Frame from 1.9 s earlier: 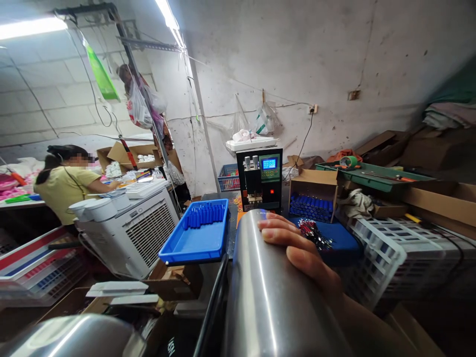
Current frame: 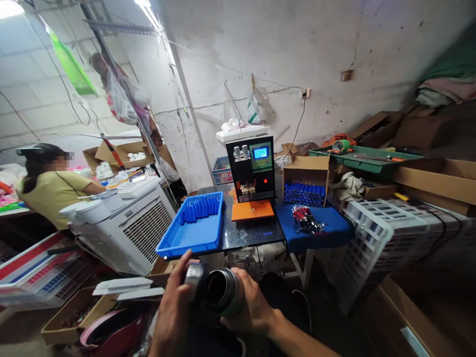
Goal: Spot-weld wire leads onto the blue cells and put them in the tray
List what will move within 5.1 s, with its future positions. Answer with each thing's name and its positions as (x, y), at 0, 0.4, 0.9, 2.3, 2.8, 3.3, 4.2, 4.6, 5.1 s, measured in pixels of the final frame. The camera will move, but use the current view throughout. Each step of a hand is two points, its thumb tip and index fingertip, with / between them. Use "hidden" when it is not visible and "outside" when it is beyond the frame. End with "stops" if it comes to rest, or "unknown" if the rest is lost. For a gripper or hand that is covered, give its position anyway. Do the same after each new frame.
steel thermos bottle: (227, 294) (228, 305) (234, 292) (207, 174) (214, 177) stops
steel thermos lid: (196, 282) (222, 287) (226, 267) (201, 161) (209, 165) (212, 162) stops
left hand: (183, 284)/(184, 252) (222, 293)/(220, 263) (208, 289)/(186, 255) (213, 171)/(200, 170) (218, 174)/(207, 172) (211, 179)/(206, 178) (210, 227)/(213, 230) (209, 226)/(211, 230) (212, 216)/(211, 221)
right hand: (225, 318)/(229, 272) (222, 330)/(224, 281) (227, 316)/(236, 263) unknown

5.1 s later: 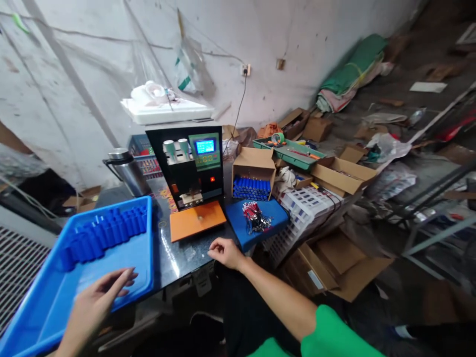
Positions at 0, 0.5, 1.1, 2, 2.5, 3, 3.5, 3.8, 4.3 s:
thin wire lead: hidden hidden (250, 190) (213, 233) (198, 251) (199, 228) stops
left hand: (136, 271)/(135, 271) (139, 263)/(135, 268) (139, 264)/(136, 267) (211, 239)/(211, 242) (200, 251)/(202, 257) (101, 264)/(79, 265) (102, 264)/(66, 268) (101, 265)/(62, 272) (101, 267)/(60, 273)
right hand: (209, 253)/(211, 253) (246, 206)/(245, 205) (248, 188)/(253, 191) (214, 220)/(217, 223) (199, 248)/(201, 251) (201, 225)/(203, 229) stops

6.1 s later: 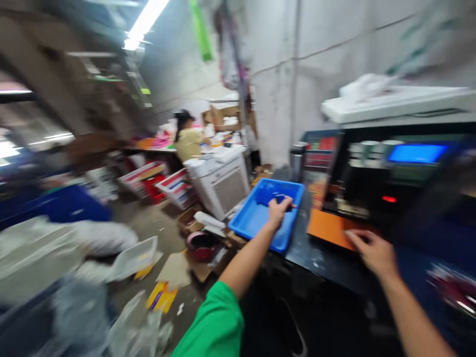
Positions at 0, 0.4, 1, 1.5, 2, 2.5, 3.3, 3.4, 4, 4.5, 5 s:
handful of blue cells: (282, 200) (308, 192) (325, 192) (324, 193) (324, 191) (322, 193) (323, 194) (323, 198) (327, 197) (326, 197) (330, 198)
left hand: (295, 198)/(291, 201) (322, 193)/(314, 192) (339, 196)/(332, 192) (334, 198)/(330, 189) (335, 195)/(329, 188) (335, 198)/(327, 191) (337, 202)/(324, 185) (334, 204)/(322, 187) (328, 206)/(329, 194) (329, 205)/(332, 195) (340, 210)/(337, 206)

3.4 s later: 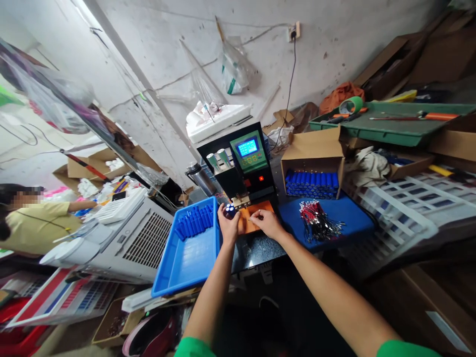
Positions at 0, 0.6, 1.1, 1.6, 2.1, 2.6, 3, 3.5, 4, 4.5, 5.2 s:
left hand: (239, 211)/(225, 203) (235, 217)/(231, 206) (235, 216)/(233, 206) (242, 216)/(239, 213) (252, 211)/(252, 208) (252, 212)/(251, 206) (252, 212)/(251, 205) (252, 213)/(252, 206) (252, 213)/(251, 205) (254, 215)/(254, 209) unknown
right hand: (251, 217)/(251, 219) (252, 218)/(252, 220) (252, 217)/(252, 220) (251, 215)/(253, 217) (256, 205)/(257, 209) (249, 205)/(250, 208) (249, 206)/(250, 208) (249, 206)/(250, 209) (249, 206)/(250, 209) (251, 213)/(252, 212) unknown

